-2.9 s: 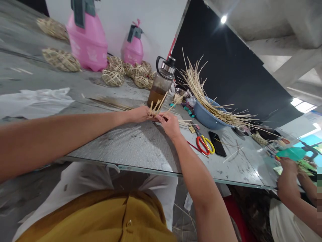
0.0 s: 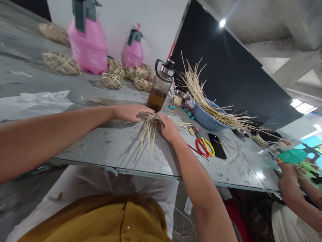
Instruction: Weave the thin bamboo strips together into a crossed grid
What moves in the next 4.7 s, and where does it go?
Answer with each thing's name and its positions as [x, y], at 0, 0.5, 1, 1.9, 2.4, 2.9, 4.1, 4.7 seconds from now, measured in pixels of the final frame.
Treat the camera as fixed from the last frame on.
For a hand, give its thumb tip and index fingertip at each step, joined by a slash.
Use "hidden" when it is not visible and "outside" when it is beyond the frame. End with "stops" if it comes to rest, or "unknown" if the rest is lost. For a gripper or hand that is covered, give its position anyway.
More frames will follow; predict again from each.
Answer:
left hand: [143, 120]/[154, 115] [150, 125]/[153, 118] [149, 128]/[153, 117] [150, 128]/[154, 117] [149, 129]/[154, 117] [153, 124]/[154, 119] [150, 125]/[153, 118] [150, 124]/[152, 119]
right hand: [161, 125]/[154, 117] [149, 128]/[150, 119] [148, 129]/[147, 122] [151, 127]/[153, 119] [151, 127]/[153, 118] [150, 124]/[152, 123] [155, 121]/[153, 118] [155, 121]/[154, 120]

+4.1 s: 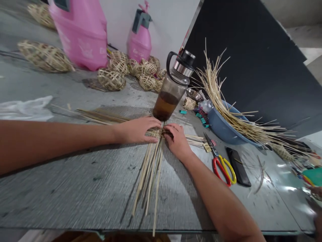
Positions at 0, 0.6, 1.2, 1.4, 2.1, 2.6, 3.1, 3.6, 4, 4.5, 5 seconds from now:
left hand: [159, 142]/[162, 130] [158, 139]/[160, 131] [160, 132]/[162, 129] [159, 133]/[160, 130] [159, 134]/[161, 127] [159, 136]/[161, 132] [160, 136]/[161, 137] [156, 136]/[160, 132] [151, 141]/[156, 135] [153, 137]/[155, 137] [158, 137]/[161, 132]
right hand: [164, 135]/[162, 130] [165, 133]/[163, 133] [166, 137]/[161, 131] [164, 138]/[158, 136] [159, 137]/[155, 132] [169, 133]/[164, 131] [164, 138]/[159, 134] [166, 139]/[160, 140] [165, 139]/[159, 136] [164, 139]/[158, 136] [166, 138]/[163, 137]

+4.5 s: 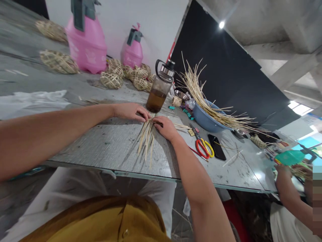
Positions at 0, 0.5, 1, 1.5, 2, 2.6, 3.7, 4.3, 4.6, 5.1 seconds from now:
crossed grid of bamboo strips: [151, 121] [152, 122] [152, 122] [153, 121] [150, 122] [144, 121] [147, 118] [146, 122] [148, 121] [148, 120]
clear tea bottle with steel lid: [160, 88] [160, 88] [160, 88] [160, 88] [160, 85] [182, 94] [186, 94] [182, 97] stops
left hand: [145, 121]/[147, 123] [150, 123]/[152, 121] [151, 123]/[154, 121] [150, 123]/[154, 121] [156, 126]/[153, 122] [152, 128]/[156, 122] [141, 120]/[151, 124] [148, 129]/[149, 128] [149, 128]/[156, 119] [148, 128]/[150, 118]
right hand: [155, 125]/[149, 123] [156, 124]/[153, 123] [156, 124]/[153, 123] [158, 116]/[159, 111] [148, 93]/[165, 86] [174, 101]/[186, 96] [176, 98]/[188, 96] [172, 100]/[185, 98] [175, 104]/[186, 100] [152, 123]/[149, 122]

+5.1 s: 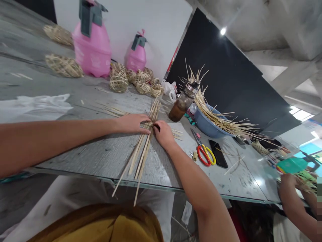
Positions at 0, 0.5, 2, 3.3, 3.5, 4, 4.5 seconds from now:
left hand: [150, 134]/[152, 122] [150, 134]/[153, 122] [141, 122]/[147, 119] [146, 127]/[144, 122] [145, 127]/[145, 122] [144, 122]/[144, 122] [146, 127]/[144, 124]
right hand: [153, 128]/[151, 127] [153, 128]/[150, 126] [152, 131]/[152, 126] [189, 115]/[184, 108] [153, 125]/[150, 119] [154, 125]/[150, 124] [153, 127]/[149, 125]

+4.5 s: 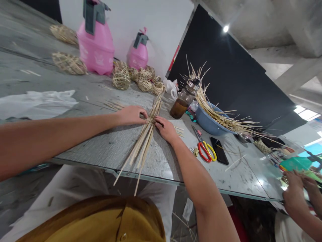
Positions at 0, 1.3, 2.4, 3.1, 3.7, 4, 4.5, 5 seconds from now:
right hand: [155, 123]/[151, 121] [156, 123]/[151, 120] [155, 124]/[151, 122] [155, 125]/[150, 122] [155, 125]/[150, 123] [155, 125]/[151, 122] [159, 123]/[154, 121] [157, 128]/[153, 128]

